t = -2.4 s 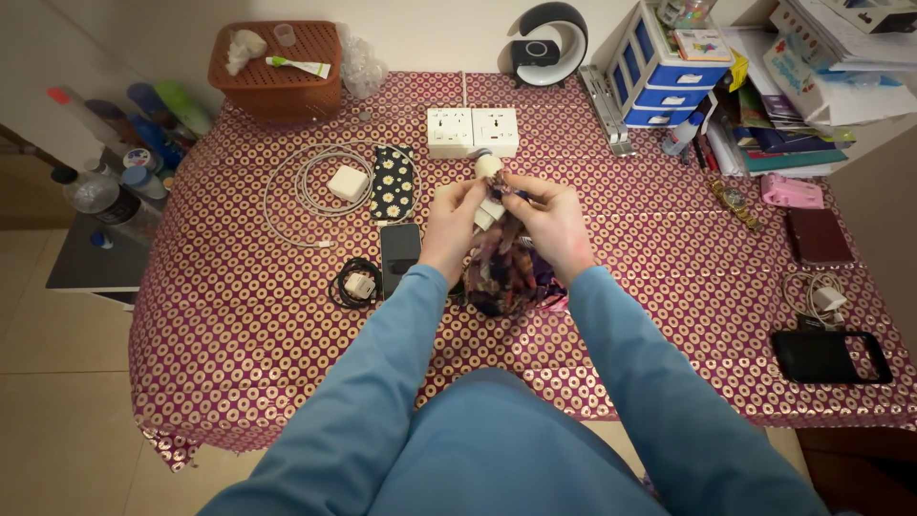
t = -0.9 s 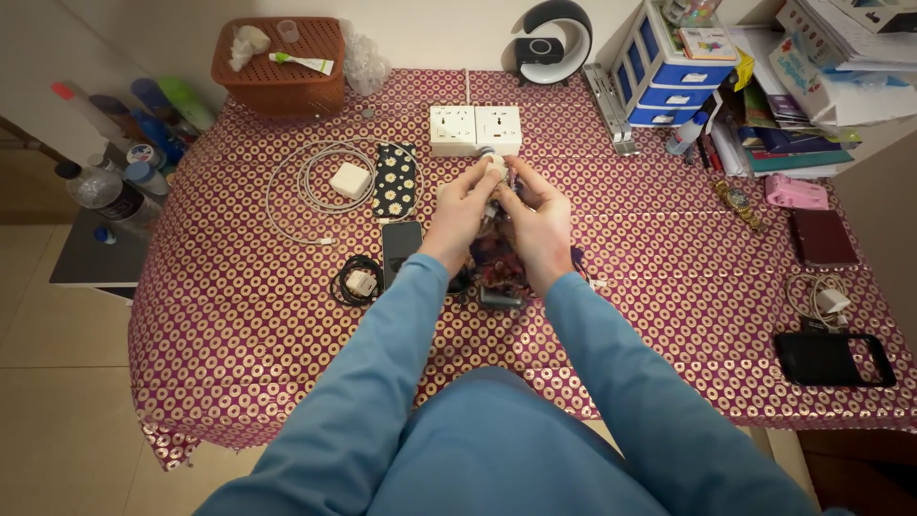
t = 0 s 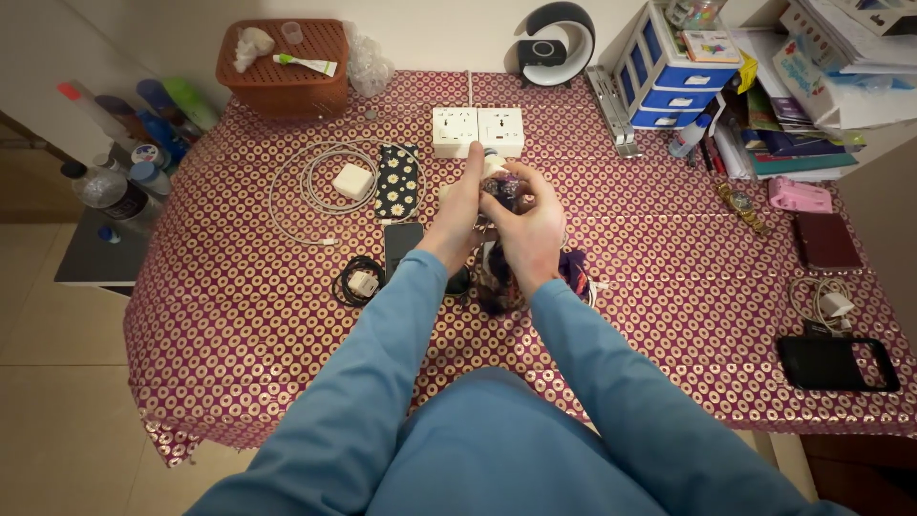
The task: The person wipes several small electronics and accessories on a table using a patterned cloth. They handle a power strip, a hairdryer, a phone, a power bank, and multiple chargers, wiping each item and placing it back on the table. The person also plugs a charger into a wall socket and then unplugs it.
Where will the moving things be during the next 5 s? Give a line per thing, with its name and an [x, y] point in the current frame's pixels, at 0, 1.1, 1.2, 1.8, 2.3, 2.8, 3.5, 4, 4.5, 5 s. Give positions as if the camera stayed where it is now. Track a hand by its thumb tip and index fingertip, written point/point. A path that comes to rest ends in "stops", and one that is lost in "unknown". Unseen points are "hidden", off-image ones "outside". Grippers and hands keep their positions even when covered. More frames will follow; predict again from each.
purple patterned cloth: [502, 258] [512, 271] [515, 270] [512, 268] [506, 257] [504, 266] [507, 264] [499, 256] [510, 263] [511, 258]
small white wall charger: [491, 175] [486, 208] [488, 208] [489, 200] [485, 205] [496, 206] [489, 211] [484, 197] [495, 205] [485, 207]
left hand: [475, 151]/[506, 173] [502, 226]/[499, 195] [501, 228]/[499, 198] [491, 188]/[488, 169] [480, 179]/[500, 186] [490, 187]/[502, 188] [479, 193]/[482, 190] [480, 199]/[471, 174] [490, 208]/[484, 177] [498, 216]/[492, 193]
right hand: [483, 196]/[506, 166] [510, 201]/[505, 202] [511, 204]/[507, 201] [516, 196]/[513, 192] [495, 186]/[507, 182] [521, 175]/[510, 188] [521, 180]/[505, 185] [509, 209]/[518, 200] [537, 184]/[538, 195] [510, 194]/[505, 191]

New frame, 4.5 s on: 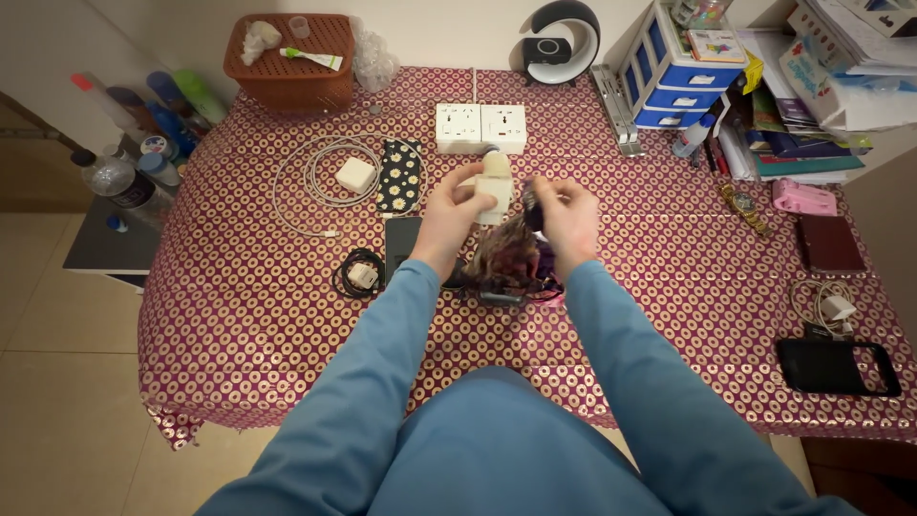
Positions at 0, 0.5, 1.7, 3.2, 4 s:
purple patterned cloth: [510, 258] [510, 252] [673, 192] [603, 254] [603, 260]
small white wall charger: [493, 198] [483, 200] [481, 201] [562, 180] [553, 189]
left hand: [490, 202]/[484, 171] [498, 210]/[492, 187] [483, 215]/[473, 188] [521, 230]/[518, 201] [535, 223]/[529, 192]
right hand: [537, 178]/[538, 190] [509, 188]/[505, 185] [783, 124]/[782, 120] [567, 186]/[575, 181] [609, 240]/[615, 232]

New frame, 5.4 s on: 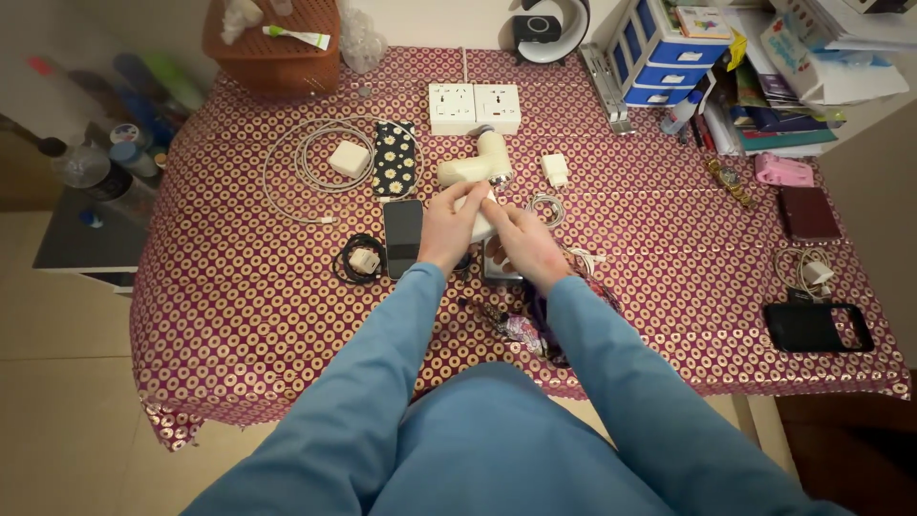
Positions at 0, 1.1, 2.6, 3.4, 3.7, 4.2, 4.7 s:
purple patterned cloth: [537, 322] [537, 322] [543, 294] [554, 252] stops
white square power adapter brick: [479, 218] [462, 198] [511, 231] stops
white detachable plug head: [490, 196] [527, 212] [504, 188] [529, 176] [528, 179] [522, 177] [519, 173]
left hand: [482, 186]/[486, 191] [476, 208]/[463, 188] [493, 175]/[497, 171] [513, 156]/[527, 162] [514, 156]/[526, 167] [510, 149]/[521, 170] [507, 143]/[517, 169]
right hand: [490, 206]/[486, 236] [534, 220]/[527, 199] [531, 248]/[532, 227] [562, 183]/[543, 177] [562, 174]/[551, 170] [555, 169]/[556, 172] [569, 183]/[563, 187]

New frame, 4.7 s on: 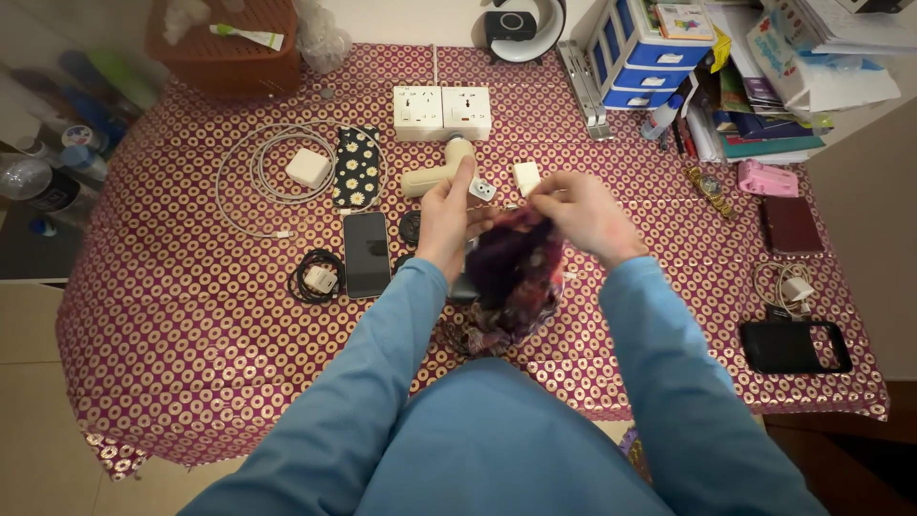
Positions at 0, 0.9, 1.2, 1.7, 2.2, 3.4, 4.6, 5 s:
white detachable plug head: [481, 189] [489, 192] [493, 195] [491, 198] [491, 200] [496, 189] stops
left hand: [467, 159]/[480, 185] [480, 161]/[482, 185] [489, 165]/[485, 185] [490, 167]/[485, 185] [495, 169]/[486, 186] [496, 184]/[500, 178] [483, 174]/[486, 177] [491, 178]/[488, 178]
right hand: [534, 201]/[529, 204] [516, 184]/[507, 175] [508, 192]/[501, 186] [505, 195]/[499, 195] [507, 197]/[508, 195] [508, 197]/[506, 202] [550, 172]/[546, 186] [521, 188]/[519, 188]

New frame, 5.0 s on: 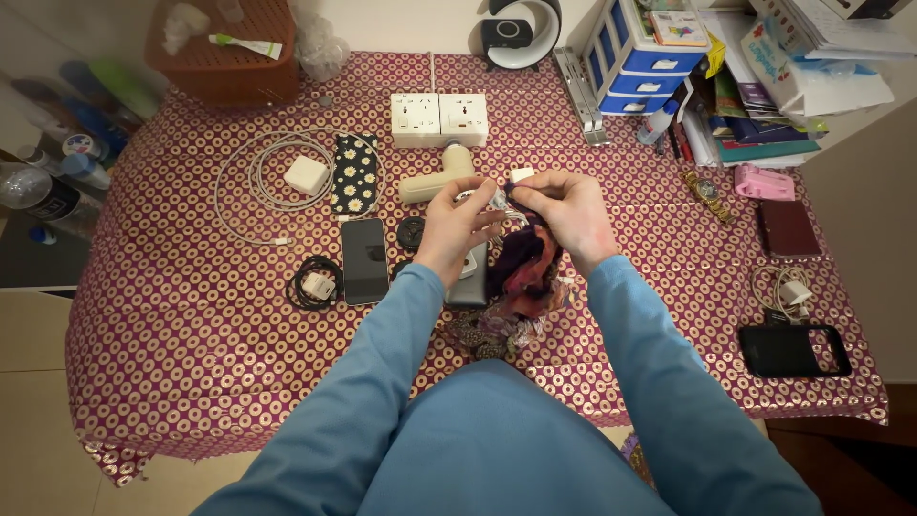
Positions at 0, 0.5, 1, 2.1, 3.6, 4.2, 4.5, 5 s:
purple patterned cloth: [521, 280] [518, 284] [518, 285] [511, 286] [498, 272] [501, 284] [505, 284] [509, 275]
white detachable plug head: [497, 198] [500, 202] [499, 203] [499, 208] [476, 198] [478, 227] [467, 214] [503, 187]
left hand: [488, 182]/[486, 182] [498, 190]/[491, 184] [500, 192]/[493, 189] [495, 187]/[489, 202] [438, 151]/[468, 194] [463, 173]/[484, 197] [438, 160]/[462, 196] [495, 180]/[503, 168]
right hand: [518, 193]/[517, 192] [515, 200]/[512, 195] [514, 198]/[510, 196] [510, 201]/[505, 198] [486, 187]/[476, 191] [480, 207]/[475, 208] [490, 209]/[482, 196] [518, 181]/[513, 170]

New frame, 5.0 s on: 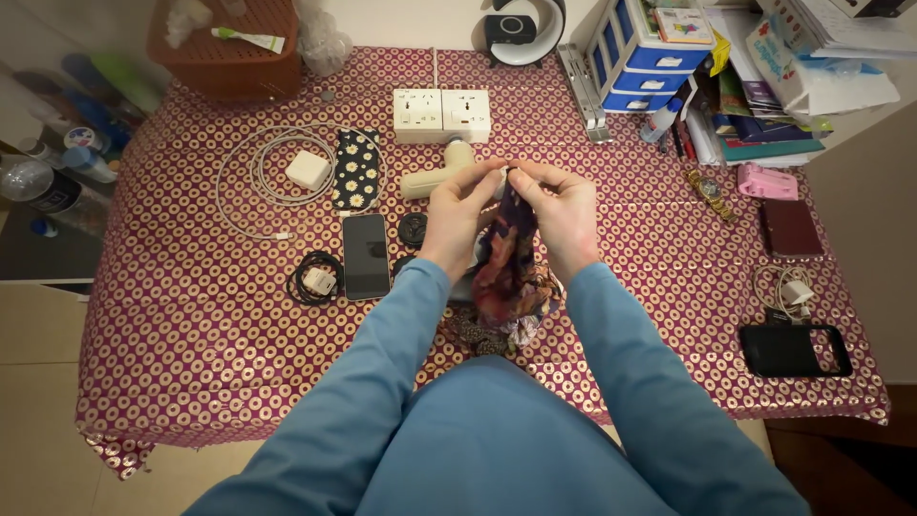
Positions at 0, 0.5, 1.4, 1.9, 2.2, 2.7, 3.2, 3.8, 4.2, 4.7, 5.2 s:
purple patterned cloth: [507, 272] [557, 282] [541, 283] [527, 293] [533, 284] [520, 283] [519, 280] [513, 286] [515, 284] [515, 286] [527, 272]
white square power adapter brick: [465, 258] [465, 258] [495, 231] [496, 246] [497, 235] [490, 230] [496, 223] [485, 218] [481, 207] [488, 209] [492, 202]
white detachable plug head: [502, 183] [422, 218] hidden hidden hidden hidden hidden hidden hidden hidden hidden
left hand: [492, 177]/[501, 165] [416, 198]/[420, 196] [499, 230]/[498, 219] [505, 236]/[499, 227] [506, 236]/[503, 213] [504, 231]/[502, 203] [501, 217]/[502, 197] [497, 222]/[485, 187] [491, 223]/[479, 187] [502, 230]/[496, 187] [491, 201]/[498, 186]
right hand: [516, 178]/[511, 167] [564, 209]/[562, 203] [530, 205]/[523, 196] [496, 212]/[492, 213] [514, 200]/[501, 203] [514, 186]/[496, 200] [514, 182]/[498, 189] [489, 195]/[476, 183] [503, 204]/[484, 181] [508, 214]/[489, 180] [549, 190]/[540, 167]

